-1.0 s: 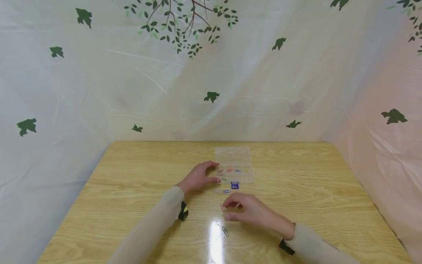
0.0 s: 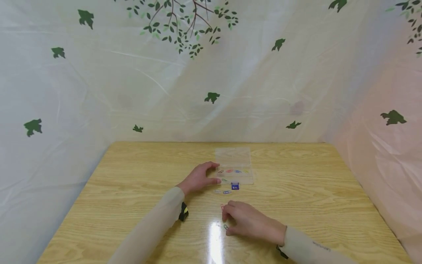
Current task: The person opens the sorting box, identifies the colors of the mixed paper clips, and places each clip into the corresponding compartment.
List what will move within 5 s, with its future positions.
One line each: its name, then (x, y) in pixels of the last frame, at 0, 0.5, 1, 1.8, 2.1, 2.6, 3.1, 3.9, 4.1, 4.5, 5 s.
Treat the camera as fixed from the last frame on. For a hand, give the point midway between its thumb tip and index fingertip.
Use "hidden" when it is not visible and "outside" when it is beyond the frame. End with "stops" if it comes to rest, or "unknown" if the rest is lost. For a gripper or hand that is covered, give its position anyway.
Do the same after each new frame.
green paper clip: (226, 227) (226, 225) (226, 226) (227, 217) (228, 212) (228, 202) (228, 190) (227, 173) (227, 172) (226, 172) (226, 177)
right hand: (226, 228) (226, 223) (227, 226) (229, 216) (229, 211) (230, 202) (231, 190) (229, 173) (229, 171) (228, 172) (226, 175)

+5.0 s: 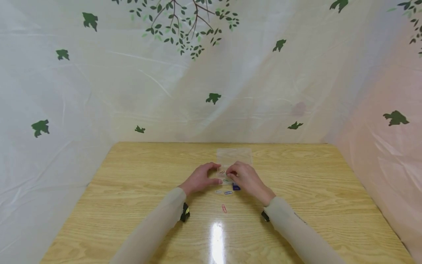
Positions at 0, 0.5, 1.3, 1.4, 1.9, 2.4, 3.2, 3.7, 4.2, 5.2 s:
right hand: (228, 175) (229, 175) (229, 188) (229, 190) (227, 195) (230, 197) (233, 195) (233, 198) stops

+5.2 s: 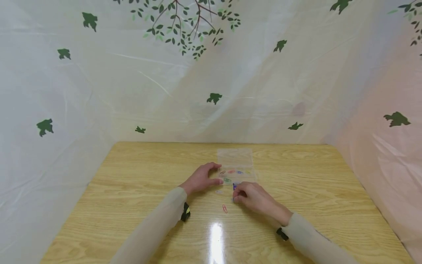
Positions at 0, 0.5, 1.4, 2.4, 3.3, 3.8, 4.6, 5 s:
blue paper clip: (234, 199) (234, 192) (239, 178) (241, 169) (240, 170) (240, 175) stops
right hand: (235, 199) (236, 192) (242, 178) (243, 167) (241, 168) (242, 170) (240, 178) (238, 187)

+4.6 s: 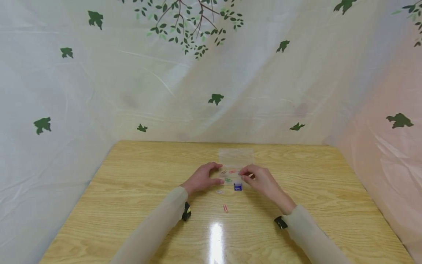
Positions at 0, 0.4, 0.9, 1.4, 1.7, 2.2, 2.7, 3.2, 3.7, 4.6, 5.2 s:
red paper clip: (226, 208) (226, 208) (226, 208) (226, 208) (226, 208) (226, 212) (226, 212) (226, 212) (226, 212) (228, 207) (231, 195)
right hand: (241, 176) (238, 185) (232, 196) (223, 206) (222, 209) (226, 211) (226, 211) (227, 211) (227, 211) (229, 205) (233, 194)

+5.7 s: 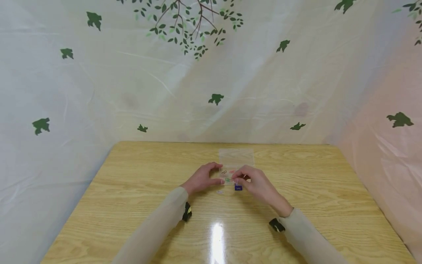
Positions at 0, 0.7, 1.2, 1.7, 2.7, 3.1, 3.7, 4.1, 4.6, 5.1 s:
red paper clip: (233, 180) (233, 168) stops
left hand: (224, 173) (224, 171) (224, 172) (225, 172) (224, 170) (225, 172) (225, 172) (223, 168) (218, 164) (218, 164)
right hand: (234, 180) (235, 167) (237, 166) (236, 167) (237, 171) (232, 185) (229, 191) (227, 193) (221, 196) (224, 197)

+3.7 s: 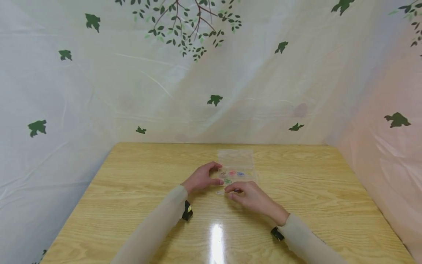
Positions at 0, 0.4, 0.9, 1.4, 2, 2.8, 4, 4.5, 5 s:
white paper clip: (220, 193) (220, 193) (219, 194) (221, 198) (221, 200) (223, 203) (227, 200) (236, 188) (243, 178)
left hand: (224, 174) (222, 170) (216, 165) (216, 166) (217, 167) (217, 167) (221, 173) stops
right hand: (227, 194) (226, 195) (220, 198) (223, 199) (222, 200) (225, 203) (228, 199) (238, 190) (246, 179)

